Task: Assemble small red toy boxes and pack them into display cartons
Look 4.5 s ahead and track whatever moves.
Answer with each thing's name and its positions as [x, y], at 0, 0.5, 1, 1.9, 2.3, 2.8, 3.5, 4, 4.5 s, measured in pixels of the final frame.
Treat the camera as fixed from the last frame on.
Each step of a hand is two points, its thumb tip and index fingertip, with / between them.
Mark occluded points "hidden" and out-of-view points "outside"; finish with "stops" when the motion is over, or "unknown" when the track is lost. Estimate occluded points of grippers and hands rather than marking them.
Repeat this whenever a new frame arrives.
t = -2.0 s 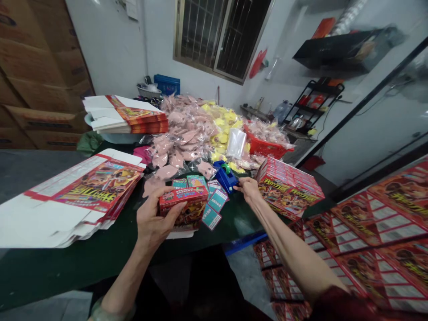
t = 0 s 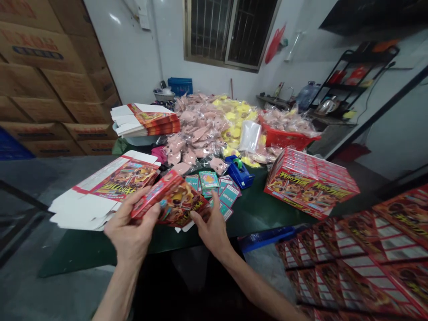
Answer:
small red toy box: [174, 202] [186, 215] [165, 219] [135, 224] [132, 227] [134, 226] [175, 218] [185, 221] [192, 220]
orange and blue printed card: hidden hidden hidden [218, 182] [210, 179] [209, 179] [225, 155] [218, 188] [215, 205]
left hand: [160, 204]/[152, 189] [188, 228]/[184, 204] unknown

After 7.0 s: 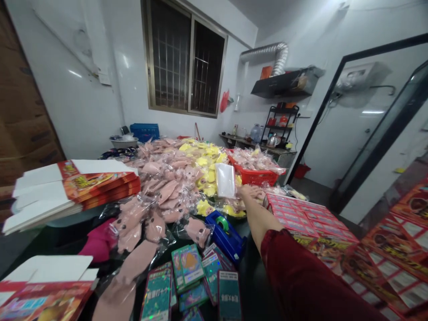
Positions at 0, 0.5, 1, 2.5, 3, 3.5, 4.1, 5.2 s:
bagged pink and yellow toys: hidden hidden [196, 247] outside outside hidden hidden hidden
right hand: [237, 185]/[240, 183] [231, 174]/[235, 171] [200, 228]/[191, 218] outside outside unknown

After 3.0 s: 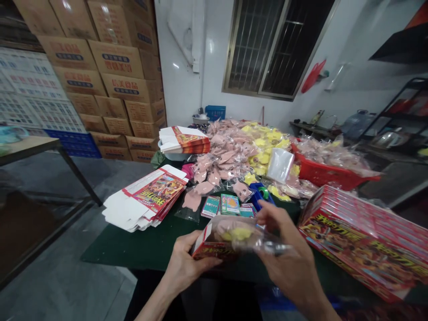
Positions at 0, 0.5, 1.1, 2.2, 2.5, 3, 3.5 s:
small red toy box: [215, 243] [221, 245] [217, 240] [220, 233] [220, 235] [222, 232] [214, 237]
bagged pink and yellow toys: [246, 235] [229, 232] [219, 237] [220, 229] [217, 231] [214, 235] [212, 239]
left hand: [221, 260]/[215, 247] [220, 265]/[214, 250] [219, 265]/[218, 245] [223, 255]/[221, 237] [223, 259]/[219, 243] [215, 253]/[216, 248] [212, 251]/[211, 240]
right hand: [255, 236]/[259, 208] [256, 238]/[241, 234] [241, 238]/[223, 247] [233, 243]/[231, 221] [215, 248]/[215, 231] [208, 248]/[211, 246] [244, 255]/[247, 242]

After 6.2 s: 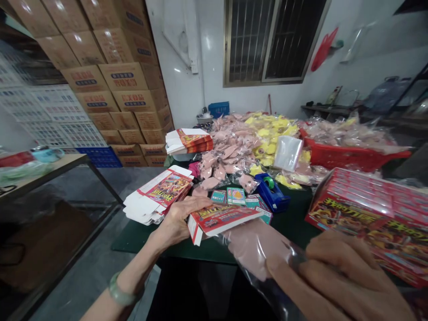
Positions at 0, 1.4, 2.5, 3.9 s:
small red toy box: [222, 220] [226, 230] [210, 224] [211, 218]
bagged pink and yellow toys: hidden [219, 232] [203, 228] hidden
left hand: [211, 229]/[216, 206] [223, 252]/[225, 224] [211, 237]/[213, 218] [205, 223]/[205, 214]

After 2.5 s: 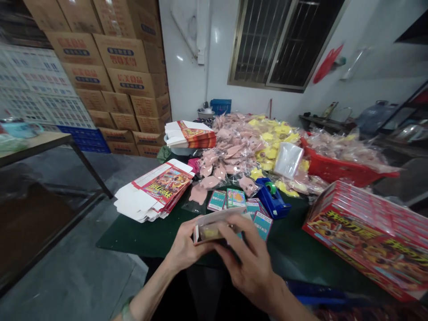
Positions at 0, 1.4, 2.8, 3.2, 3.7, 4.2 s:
left hand: [217, 242]/[219, 221] [212, 226]/[214, 216] [198, 215]/[201, 218] [205, 222]/[206, 214] [203, 217]/[206, 219] [203, 225]/[215, 223]
right hand: [225, 244]/[220, 229] [233, 234]/[234, 213] [242, 225]/[229, 217] [232, 224]/[229, 215] [232, 224]/[229, 223] [232, 230]/[226, 229]

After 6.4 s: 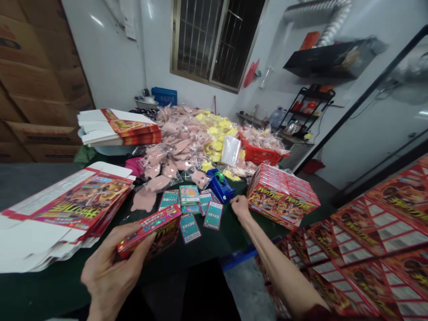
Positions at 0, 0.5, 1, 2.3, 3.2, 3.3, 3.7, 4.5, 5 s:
small red toy box: [152, 234] [155, 235] [151, 234] [295, 214] [308, 163] [317, 165] [324, 182] [311, 190] [303, 184]
left hand: [148, 235]/[138, 226] [154, 235]/[145, 230] [153, 238]/[140, 227] [278, 214]/[286, 197] [298, 165]/[293, 151] [304, 165]/[301, 150] [321, 179]/[333, 172] [314, 194]/[313, 194] [298, 200]/[302, 184]
right hand: [232, 193]/[232, 193] [181, 232]/[182, 232] [160, 224]/[177, 206] [353, 216]/[349, 207] [312, 201]/[311, 197] [318, 201]/[317, 198] [320, 207]/[311, 202] [309, 208]/[325, 187] [306, 195]/[310, 180]

